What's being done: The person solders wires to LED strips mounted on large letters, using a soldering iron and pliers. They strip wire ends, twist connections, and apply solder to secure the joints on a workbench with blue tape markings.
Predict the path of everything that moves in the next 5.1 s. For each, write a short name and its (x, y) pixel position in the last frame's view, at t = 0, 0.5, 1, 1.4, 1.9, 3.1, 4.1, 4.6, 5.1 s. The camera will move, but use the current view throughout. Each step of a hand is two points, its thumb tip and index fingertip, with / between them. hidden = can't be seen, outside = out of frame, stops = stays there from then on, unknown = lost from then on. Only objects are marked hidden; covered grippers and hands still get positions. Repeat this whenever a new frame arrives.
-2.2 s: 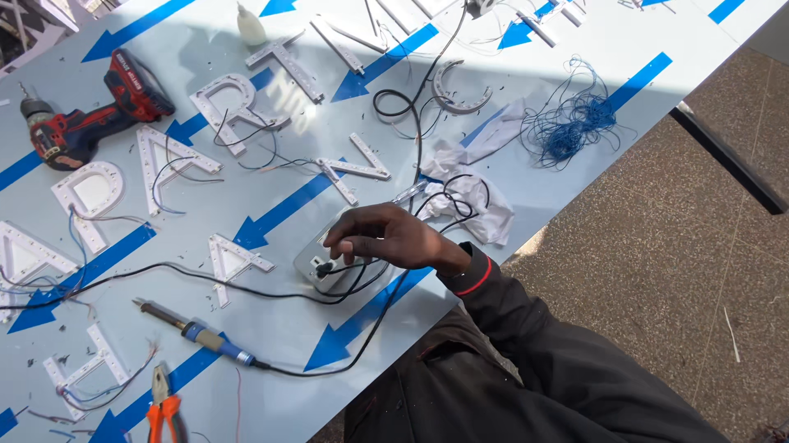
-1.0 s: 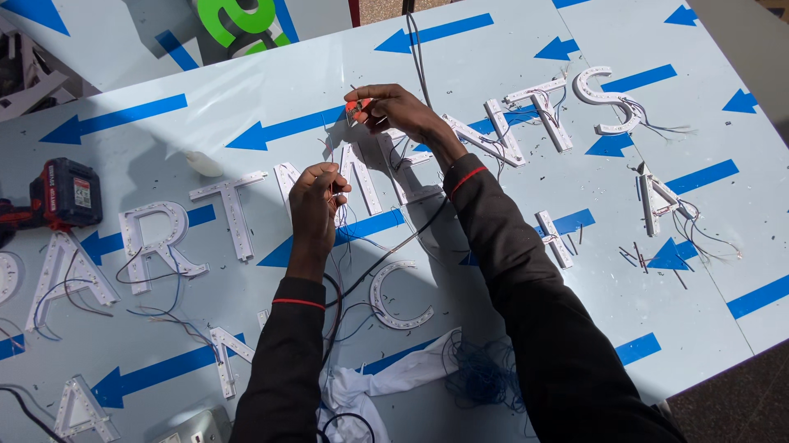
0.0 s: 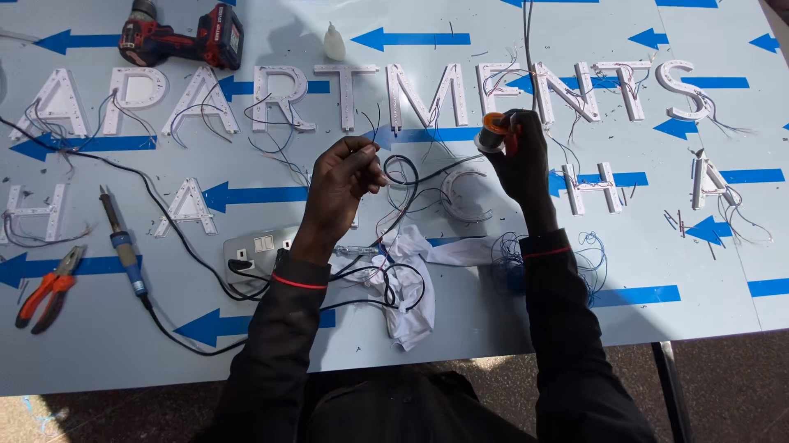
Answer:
red utility knife: (512, 138) (232, 172) (192, 195) (155, 305) (176, 269) (202, 199) (183, 195) (181, 178) (190, 178)
orange solder spool: (493, 130) (229, 170) (233, 181) stops
long thin red wire: (374, 154) (109, 239) (107, 250) (111, 264) (162, 264) (146, 234) (190, 226) (184, 231) (186, 232)
left hand: (367, 151)/(375, 148) (68, 199)/(76, 192) (83, 233)/(90, 228) (95, 259)/(107, 240) (142, 261)/(157, 239) (127, 214)/(129, 213) (179, 210)/(186, 206) (158, 216)/(165, 205) (149, 227)/(161, 222)
right hand: (481, 146)/(502, 124) (231, 200)/(240, 166) (174, 217)/(192, 179) (143, 287)/(156, 255) (195, 269)/(174, 253) (227, 208)/(184, 188) (178, 211)/(188, 206) (187, 197)/(196, 194) (199, 193)/(208, 185)

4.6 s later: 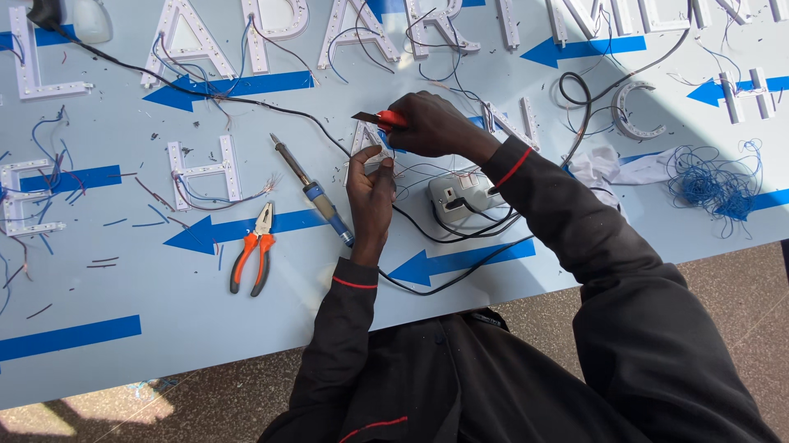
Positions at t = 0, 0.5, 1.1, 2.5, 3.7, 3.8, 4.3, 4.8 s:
red utility knife: (390, 119) (383, 119) (418, 158) (547, 121) stops
blue-handled soldering iron: (314, 193) (314, 193) (314, 193) (314, 193) (447, 108) (447, 107) (441, 105) (421, 133)
long thin red wire: (417, 176) (412, 177) (395, 203) (471, 153) stops
short brown wire: (372, 57) (372, 57) (372, 57) (372, 57) (370, 65) (363, 67) (335, 41) (338, 241)
left hand: (386, 163)/(383, 151) (371, 177)/(373, 170) (388, 189)/(384, 175) (411, 186)/(395, 162) (367, 42)/(349, 29) (366, 43)/(348, 32) (321, 61)/(327, 59) (337, 225)/(341, 219)
right hand: (390, 140)/(393, 137) (388, 136)/(393, 127) (432, 178)/(431, 168) (550, 104)/(586, 65) (435, 151)/(437, 125) (436, 151)/(437, 127) (432, 152)/(434, 126) (426, 190)/(424, 146)

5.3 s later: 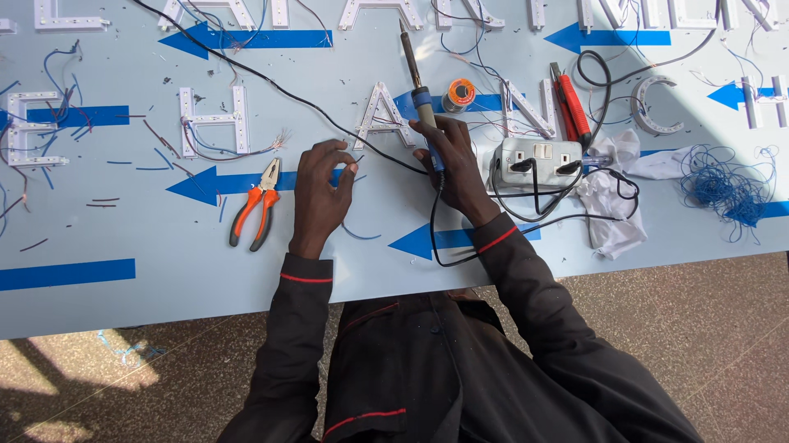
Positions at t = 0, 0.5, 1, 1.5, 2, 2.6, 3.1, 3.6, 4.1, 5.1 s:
orange-handled pliers: (260, 201) (260, 201) (260, 201) (258, 198) (263, 196) (336, 187) (343, 202) (336, 184) (328, 201) (331, 193)
short brown wire: (351, 170) (332, 158) (346, 210) (264, 234) (225, 224) (270, 216) (271, 177) (262, 150) (279, 147) (237, 158)
left hand: (350, 164)/(354, 162) (330, 162)/(330, 162) (314, 189)/(315, 187) (229, 208)/(234, 207) (217, 198)/(222, 195) (248, 173)/(259, 173) (272, 175)/(280, 174) (281, 188)/(289, 185) (316, 205)/(316, 198) (284, 179)/(301, 178)
right hand: (415, 151)/(411, 121) (446, 147)/(412, 123) (436, 150)/(421, 134) (276, 209)/(263, 189) (244, 215)/(255, 188) (328, 159)/(309, 142) (328, 196)/(333, 170) (312, 197)/(313, 160) (298, 212)/(297, 178) (317, 212)/(309, 198)

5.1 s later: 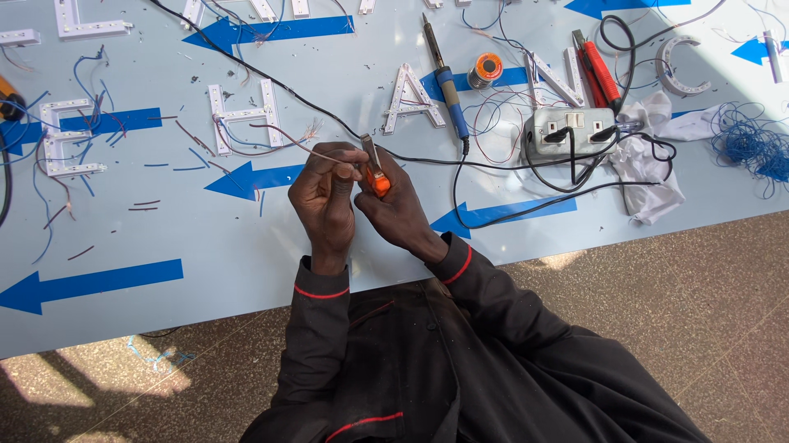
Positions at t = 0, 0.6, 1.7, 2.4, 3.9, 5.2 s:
orange-handled pliers: (376, 175) (414, 149) (391, 156) (394, 156) (424, 159) (466, 155)
short brown wire: (296, 141) (258, 90) (364, 158) (355, 141) (328, 148) (351, 103)
short blue wire: (386, 212) (386, 212) (386, 212) (386, 212) (386, 212) (406, 213)
left hand: (340, 160)/(354, 159) (283, 135)/(300, 136) (358, 158)/(367, 155) (336, 155)/(343, 172) (336, 171)/(350, 161) (397, 166)/(397, 165)
right hand: (363, 194)/(357, 181) (403, 136)/(394, 131) (383, 183)/(377, 149) (377, 169)/(374, 150) (411, 180)/(410, 137) (441, 166)/(444, 144)

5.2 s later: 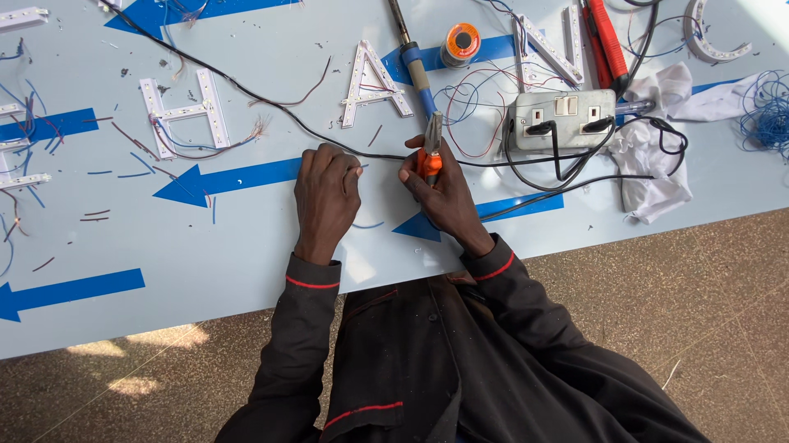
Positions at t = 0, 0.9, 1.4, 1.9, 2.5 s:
orange-handled pliers: (430, 158) (370, 234) (350, 208) (319, 194) (353, 180)
short blue wire: (362, 224) (334, 264) (291, 237) (216, 174) (158, 175)
left hand: (356, 166)/(357, 165) (351, 250)/(354, 243) (310, 216)/(308, 226) (259, 181)/(284, 183) (198, 180)/(216, 171)
right hand: (400, 172)/(406, 144) (341, 236)/(347, 201) (335, 207)/(331, 201) (314, 216)/(304, 202) (338, 208)/(330, 161)

